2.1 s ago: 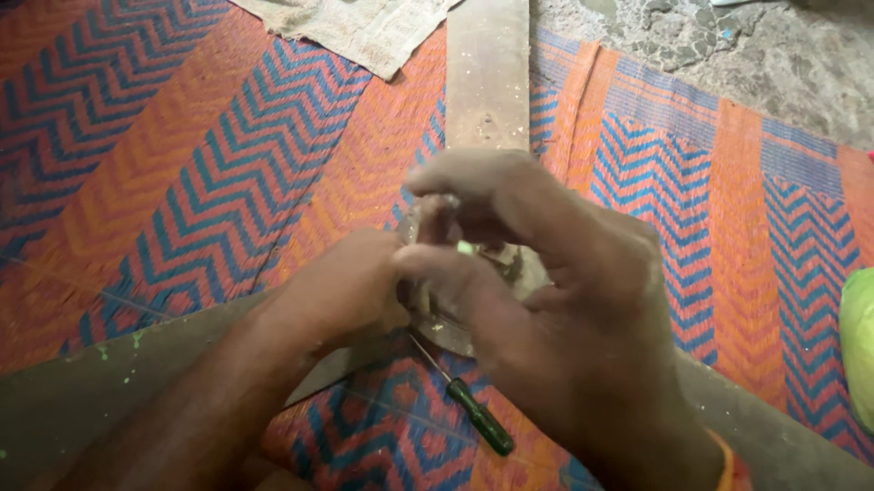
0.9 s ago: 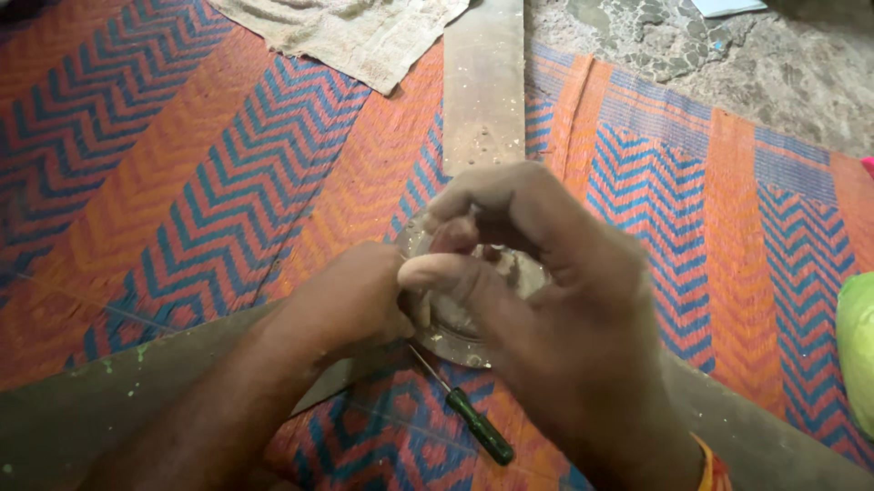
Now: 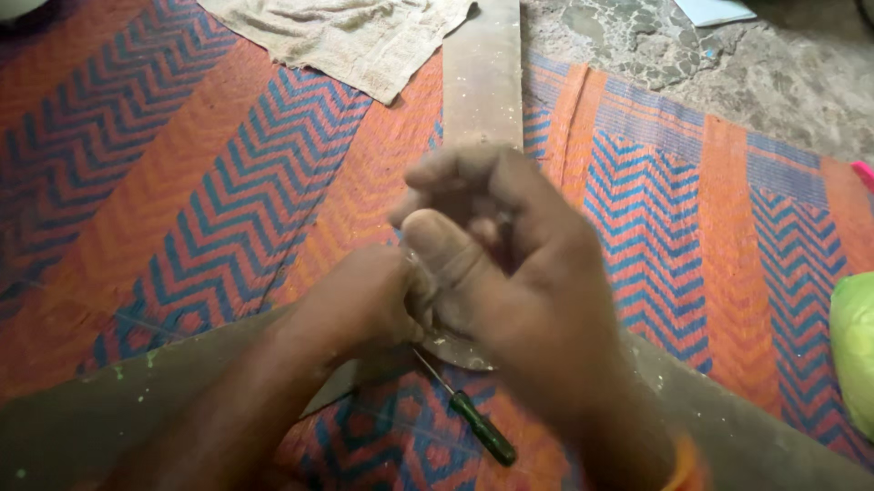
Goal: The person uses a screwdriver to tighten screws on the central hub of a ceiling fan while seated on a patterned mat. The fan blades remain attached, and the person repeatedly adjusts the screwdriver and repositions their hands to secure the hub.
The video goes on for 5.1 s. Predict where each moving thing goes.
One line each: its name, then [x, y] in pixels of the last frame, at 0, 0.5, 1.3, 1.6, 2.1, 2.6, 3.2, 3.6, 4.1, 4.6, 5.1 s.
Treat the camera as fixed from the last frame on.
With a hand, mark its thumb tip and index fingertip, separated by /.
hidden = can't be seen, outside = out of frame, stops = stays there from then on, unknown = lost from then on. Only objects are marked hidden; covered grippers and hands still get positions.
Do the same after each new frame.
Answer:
red-handled screwdriver: [471, 229] [479, 197] [465, 210] [468, 197] [478, 133] [570, 71] [646, 61] [596, 54] [586, 53] [584, 44] [581, 45]
three-blade ceiling fan: [451, 325] [477, 318] [514, 304] [514, 296] [454, 327] [498, 278] [490, 286] stops
left hand: [416, 337]/[411, 323] [420, 328]/[426, 316] [442, 321]/[444, 296] [446, 327]/[453, 299] [438, 293]/[438, 275] [475, 201]/[485, 186] [510, 196]/[504, 189] [513, 197]/[501, 193] [523, 203]/[509, 194] [520, 201]/[511, 190] [520, 201]/[505, 194]
right hand: [429, 227]/[428, 194] [373, 176]/[397, 238] [423, 106]/[447, 211] [423, 113]/[451, 212] [425, 136]/[450, 127] outside/[590, 15] [646, 20]/outside [588, 25]/outside [559, 41]/outside [552, 42]/outside [546, 47]/outside

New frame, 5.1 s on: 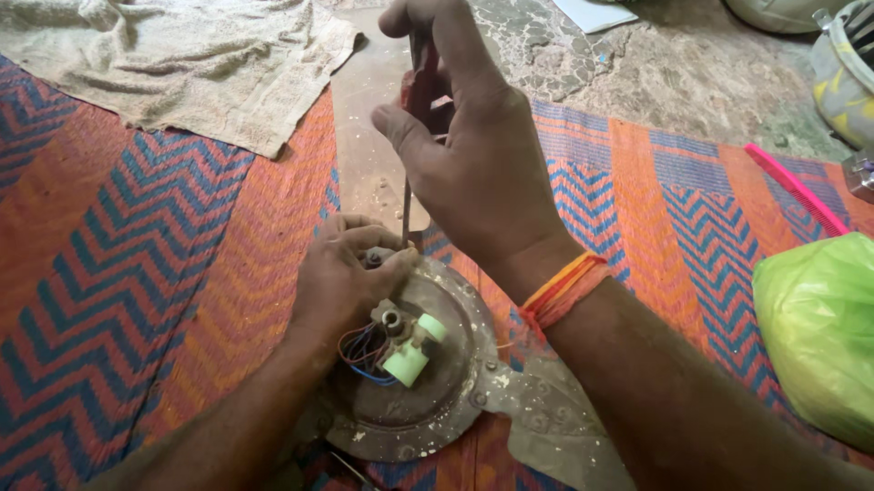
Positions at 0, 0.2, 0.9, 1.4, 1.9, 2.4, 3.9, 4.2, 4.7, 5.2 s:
red-handled screwdriver: [412, 109] [414, 113] [408, 99] [393, 95] [441, 152] [411, 179] [454, 193] [466, 183] stops
three-blade ceiling fan: [403, 355] [401, 354] [402, 353] [405, 362] [408, 381] [405, 396] stops
left hand: [415, 257]/[400, 250] [412, 259]/[400, 249] [412, 259]/[403, 244] [408, 259]/[412, 246] [417, 275]/[422, 266] [425, 305]/[422, 290] [425, 295]/[420, 279] [428, 293]/[419, 275] [429, 294]/[417, 277] [419, 298]/[417, 279]
right hand: [377, 113]/[398, 28] [361, 120]/[398, 32] [352, 106]/[390, 30] [349, 96]/[373, 26] [409, 118]/[430, 48] [405, 208]/[432, 120] [420, 211]/[442, 132] [433, 201]/[452, 118] [433, 205]/[464, 132] [430, 213]/[469, 135]

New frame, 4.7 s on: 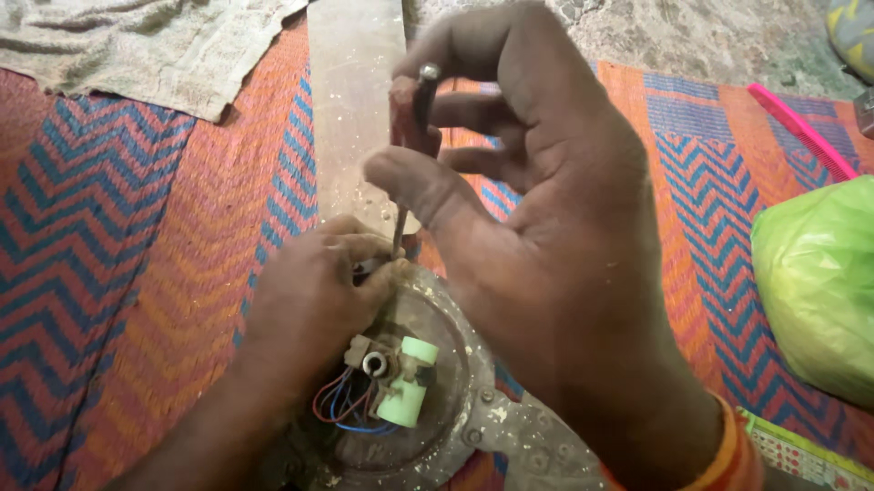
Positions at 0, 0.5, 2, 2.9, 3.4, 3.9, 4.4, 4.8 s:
red-handled screwdriver: [411, 140] [406, 142] [391, 150] [413, 152] [419, 151] [411, 158] [389, 153] [402, 136]
three-blade ceiling fan: [385, 386] [380, 382] [380, 376] [382, 370] [382, 368] [381, 371] stops
left hand: [402, 270]/[390, 252] [392, 274]/[391, 254] [403, 271]/[393, 254] [401, 267]/[392, 248] [395, 268]/[386, 249] [395, 267]/[385, 253] [388, 273]/[384, 254] [383, 276]/[376, 248]
right hand: [373, 167]/[404, 72] [373, 178]/[410, 75] [371, 180]/[324, 61] [373, 186]/[385, 77] [371, 178]/[389, 63] [393, 180]/[383, 110] [389, 163]/[387, 129] [385, 153]/[408, 115]

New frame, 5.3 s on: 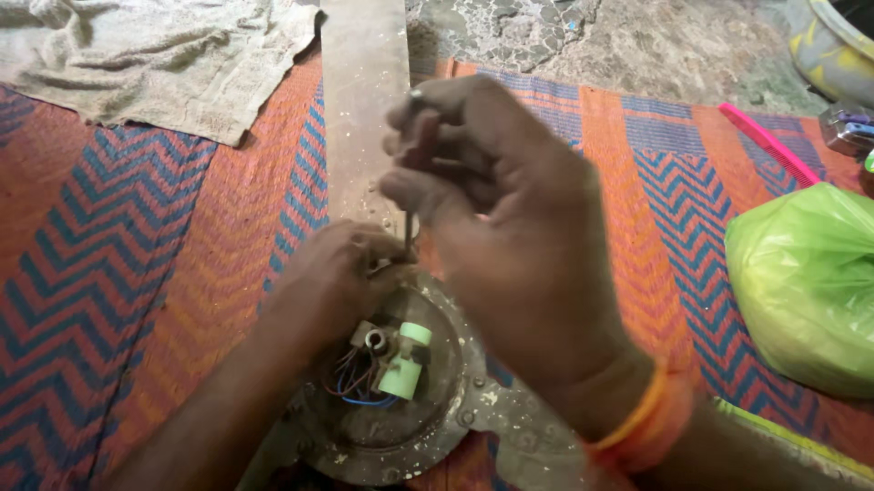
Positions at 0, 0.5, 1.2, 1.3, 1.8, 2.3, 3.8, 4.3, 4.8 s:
red-handled screwdriver: [417, 153] [459, 162] [446, 160] [444, 158] [467, 143] [461, 151] [407, 165] [391, 169] [383, 160]
left hand: [409, 276]/[402, 262] [411, 263]/[407, 252] [407, 261]/[404, 246] [405, 258]/[405, 240] [383, 255]/[377, 246] [391, 271]/[392, 256] [377, 271]/[360, 266] [372, 268]/[366, 257] [370, 269]/[356, 257]
right hand: [384, 179]/[400, 122] [441, 172]/[442, 73] [437, 169]/[429, 70] [439, 170]/[431, 73] [466, 138]/[466, 55] [458, 146]/[458, 63] [403, 175]/[403, 90] [387, 178]/[391, 76] [355, 181]/[352, 84]

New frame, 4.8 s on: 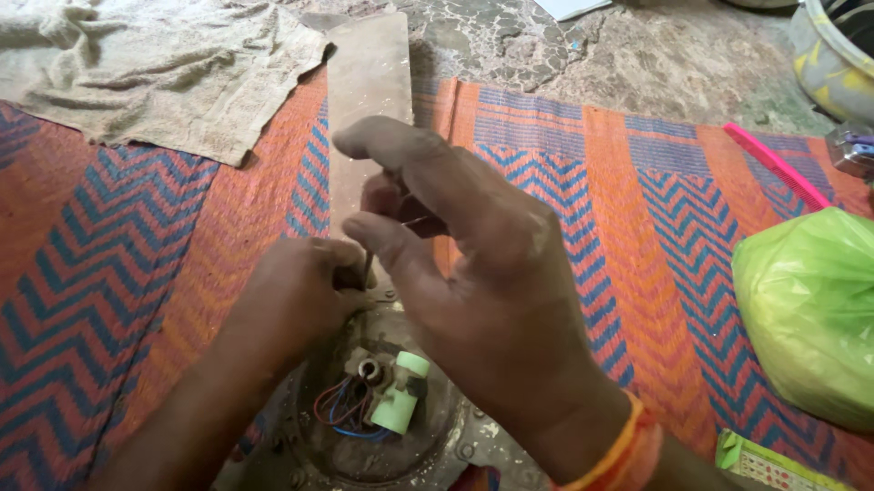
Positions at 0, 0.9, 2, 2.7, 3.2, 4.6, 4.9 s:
red-handled screwdriver: [382, 205] [354, 222] [313, 160] [310, 170] [309, 169] [309, 167] [337, 173]
left hand: [373, 300]/[358, 287] [370, 306]/[359, 287] [374, 273]/[369, 264] [376, 274]/[367, 261] [372, 254]/[365, 232] [365, 277]/[357, 284] [372, 288]/[362, 277]
right hand: [352, 226]/[349, 126] [347, 235]/[315, 95] [296, 188]/[271, 67] [283, 191]/[257, 87] [273, 187]/[241, 61] [294, 197]/[268, 90] [286, 205]/[301, 95]

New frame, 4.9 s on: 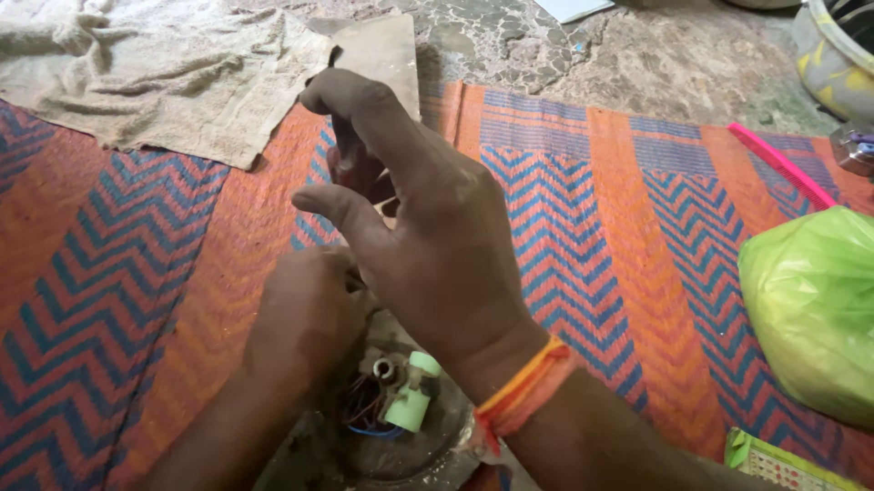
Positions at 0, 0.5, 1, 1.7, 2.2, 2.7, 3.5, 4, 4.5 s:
red-handled screwdriver: [351, 170] [343, 164] [350, 151] [336, 175] [334, 166] [332, 171] [347, 164] [354, 173] [343, 174]
left hand: [380, 285]/[370, 275] [377, 277]/[373, 283] [378, 287]/[372, 286] [386, 284]/[383, 272] [392, 297]/[383, 287] [387, 285]/[373, 272] [381, 284]/[370, 286] [385, 290]/[370, 285] [399, 294]/[391, 275]
right hand: [302, 202]/[318, 95] [305, 191]/[326, 83] [324, 177]/[310, 75] [271, 195]/[305, 114] [283, 187]/[285, 85] [277, 199]/[304, 119] [315, 197]/[300, 72] [317, 202]/[299, 92] [288, 196]/[312, 130]

